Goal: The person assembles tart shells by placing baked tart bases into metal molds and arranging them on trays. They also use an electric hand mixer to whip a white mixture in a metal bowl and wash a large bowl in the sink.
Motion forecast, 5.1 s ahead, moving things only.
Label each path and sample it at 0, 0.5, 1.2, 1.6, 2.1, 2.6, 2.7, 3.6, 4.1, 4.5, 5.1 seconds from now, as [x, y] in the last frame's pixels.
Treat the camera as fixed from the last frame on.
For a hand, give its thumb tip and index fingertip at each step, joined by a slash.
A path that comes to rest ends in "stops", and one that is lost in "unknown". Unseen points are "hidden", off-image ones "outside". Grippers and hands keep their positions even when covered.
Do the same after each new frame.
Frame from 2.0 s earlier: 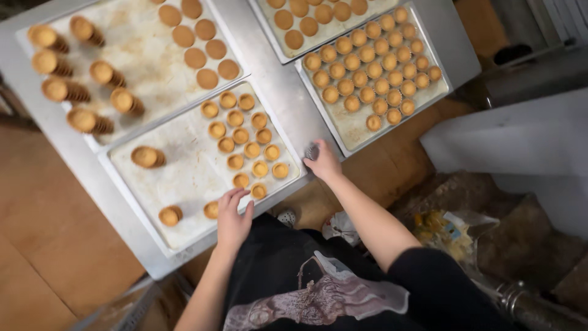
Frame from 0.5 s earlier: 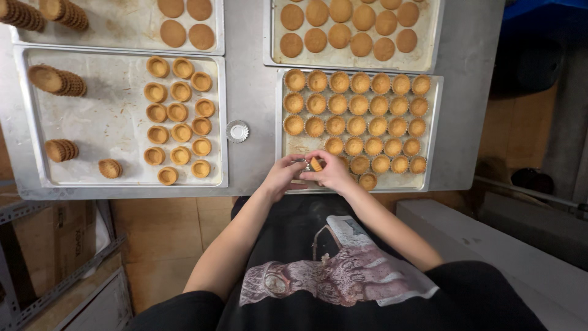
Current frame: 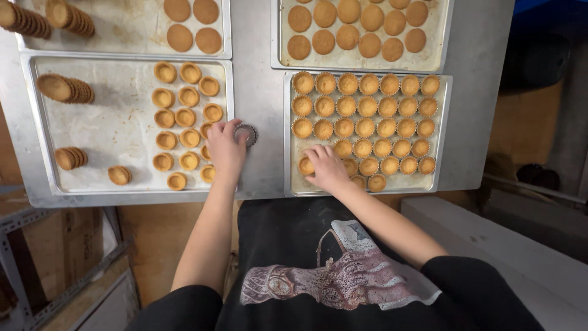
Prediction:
fluted metal tart mold: hidden [321, 134] [290, 168] [249, 142] [250, 143] [250, 143] [250, 143] hidden hidden hidden hidden
fluted metal tart mold: hidden hidden hidden hidden [303, 132] [291, 157] [270, 154] [255, 144] [251, 143] hidden hidden
fluted metal tart mold: hidden hidden hidden hidden hidden hidden hidden [341, 152] [310, 164] [256, 149] [251, 142]
baked tart shell: [323, 130] [322, 131] [313, 161] [305, 167] [304, 168] [304, 168] [304, 168] hidden hidden hidden hidden
baked tart shell: [303, 128] [303, 128] [303, 128] [303, 128] [303, 130] [311, 158] [314, 160] [304, 167] [304, 167] [304, 167] hidden
baked tart shell: [344, 148] [344, 148] [344, 148] [344, 148] [344, 148] [344, 148] [344, 148] [342, 150] [322, 159] [316, 161] [307, 167]
left hand: [246, 133]/[240, 122] [257, 143]/[240, 121] [286, 165]/[288, 156] [245, 137]/[243, 131] [254, 141]/[250, 129] [287, 172]/[288, 150] [265, 155]/[270, 140] [262, 142]/[259, 129] [304, 154]/[303, 153] [258, 148]/[256, 140] [255, 141]/[249, 129]
right hand: [308, 175]/[308, 152] [315, 140]/[325, 118] [304, 176]/[304, 154] [302, 180]/[303, 151] [291, 138]/[304, 123] [305, 160]/[296, 150] [305, 163]/[301, 151] [334, 158]/[347, 137] [314, 171]/[305, 153] [311, 172]/[308, 150] [329, 194]/[331, 165]

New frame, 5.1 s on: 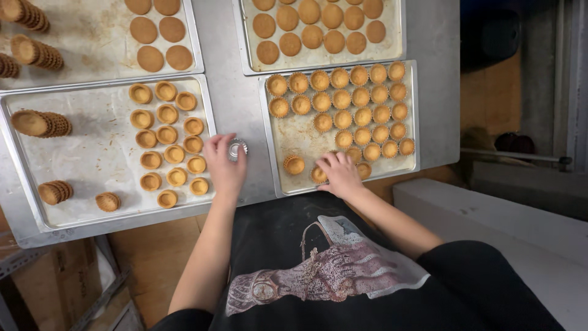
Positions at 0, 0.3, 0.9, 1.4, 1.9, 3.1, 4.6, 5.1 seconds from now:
fluted metal tart mold: [320, 175] [323, 161] [284, 176] [235, 149] [231, 150] [231, 150] hidden hidden
stack of metal tart molds: [237, 150] [237, 150] [237, 150] [237, 150] [237, 150] [237, 150] [208, 196] outside
baked tart shell: [320, 174] [329, 162] [295, 164] [292, 113] [293, 113] [295, 161] hidden hidden
left hand: [241, 147]/[233, 136] [280, 159]/[277, 151] [280, 171]/[281, 161] [231, 148]/[228, 142] [226, 146]/[218, 135] [258, 171]/[256, 164] [93, 228]/[95, 218] [113, 301]/[124, 294]
right hand: [320, 189]/[318, 161] [317, 176]/[317, 158] [294, 179]/[291, 170] [302, 146]/[304, 139] [290, 124]/[293, 101] [294, 171]/[293, 151] [204, 191]/[209, 183] outside

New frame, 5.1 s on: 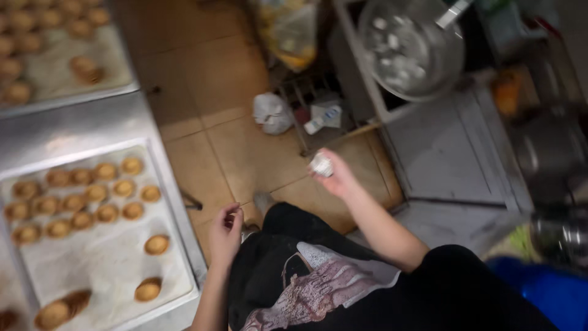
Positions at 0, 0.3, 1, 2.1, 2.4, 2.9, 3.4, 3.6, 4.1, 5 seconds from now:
left hand: [241, 210]/[239, 205] [276, 215]/[274, 209] [230, 255]/[228, 247] [391, 73]/[390, 75] [364, 70]/[363, 76] [356, 101]/[348, 102] [267, 173]/[261, 170] [181, 231]/[174, 227] outside outside
right hand: [326, 151]/[320, 153] [429, 105]/[416, 116] [286, 203]/[281, 200] [508, 50]/[498, 52] outside outside [357, 106]/[358, 110] [294, 204]/[274, 190] [196, 267]/[192, 259] outside

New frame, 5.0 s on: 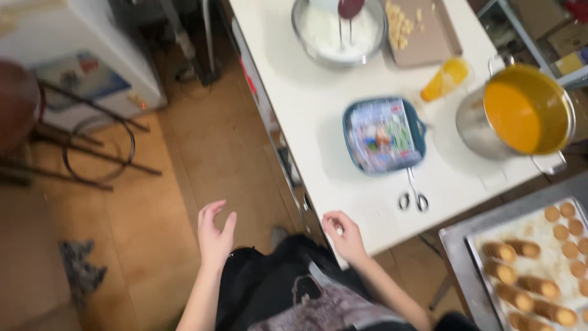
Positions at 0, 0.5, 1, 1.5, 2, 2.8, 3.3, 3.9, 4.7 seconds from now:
white electric hand mixer: [338, 7] [338, 7] [316, 0] [327, 8] outside outside [325, 2] outside [319, 7]
metal bowl of whipped white mixture: [339, 28] [339, 28] [342, 21] [348, 17] [350, 14] [332, 25] [336, 22] stops
left hand: [233, 215]/[224, 203] outside outside outside outside outside outside outside outside
right hand: [326, 227]/[325, 222] [315, 141]/[319, 141] [349, 74]/[349, 79] [363, 66]/[352, 69] [366, 62]/[355, 66] [354, 71]/[343, 76] [356, 69]/[346, 70] stops

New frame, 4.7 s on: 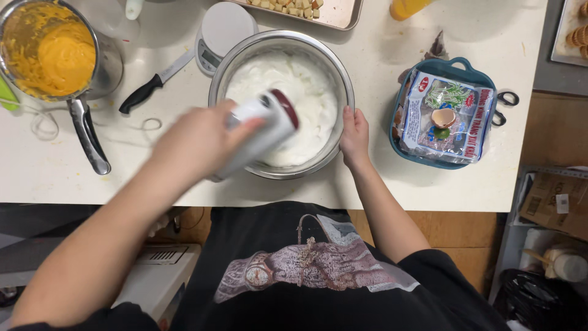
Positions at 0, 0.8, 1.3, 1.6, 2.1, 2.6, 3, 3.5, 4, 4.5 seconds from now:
white electric hand mixer: [259, 129] [295, 95] [265, 126] [295, 100] [280, 130] [268, 155] [231, 93] [261, 88] [282, 92] [284, 96]
left hand: [262, 124]/[234, 118] [297, 89]/[280, 93] [272, 113]/[249, 114] [300, 102]/[281, 105] [277, 137]/[262, 135] [262, 176]/[255, 164] [225, 96]/[205, 91] [259, 80]/[247, 80] [285, 93]/[265, 94] [284, 100]/[264, 101]
right hand: [348, 106]/[341, 118] [346, 105]/[338, 116] [346, 105]/[336, 112] [347, 105]/[337, 113] [341, 105]/[334, 117] [341, 105]/[336, 120] [340, 105]/[334, 119] stops

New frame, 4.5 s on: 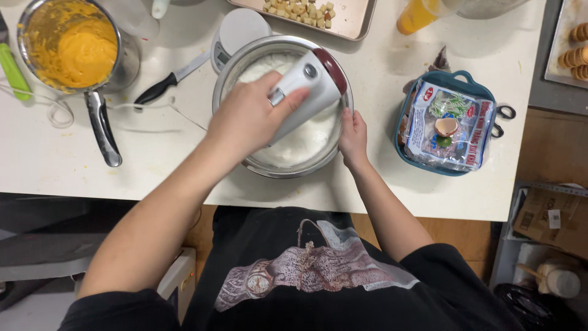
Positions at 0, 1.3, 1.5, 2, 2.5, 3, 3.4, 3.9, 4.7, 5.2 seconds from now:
white electric hand mixer: [305, 92] [267, 100] [264, 98] [296, 114] [282, 122] [276, 133] [273, 143] [256, 157] [203, 160] [253, 146]
metal bowl of whipped white mixture: [283, 107] [283, 113] [283, 113] [279, 114] [280, 113] [280, 111] [280, 114] [280, 111] [274, 119] [275, 122]
left hand: [306, 94]/[284, 96] [270, 104]/[246, 99] [266, 101]/[244, 103] [302, 110]/[281, 109] [285, 125]/[262, 122] [277, 133]/[253, 124] [274, 150]/[255, 145] [258, 163]/[237, 165] [203, 158]/[182, 165] [245, 124]/[238, 138]
right hand: [347, 109]/[340, 120] [344, 113]/[338, 124] [346, 115]/[337, 123] [343, 113]/[334, 119] [343, 113]/[338, 125] [345, 112]/[337, 122] [344, 113]/[336, 123] [344, 111]/[337, 123] [338, 113]/[336, 132] [336, 114]/[333, 132]

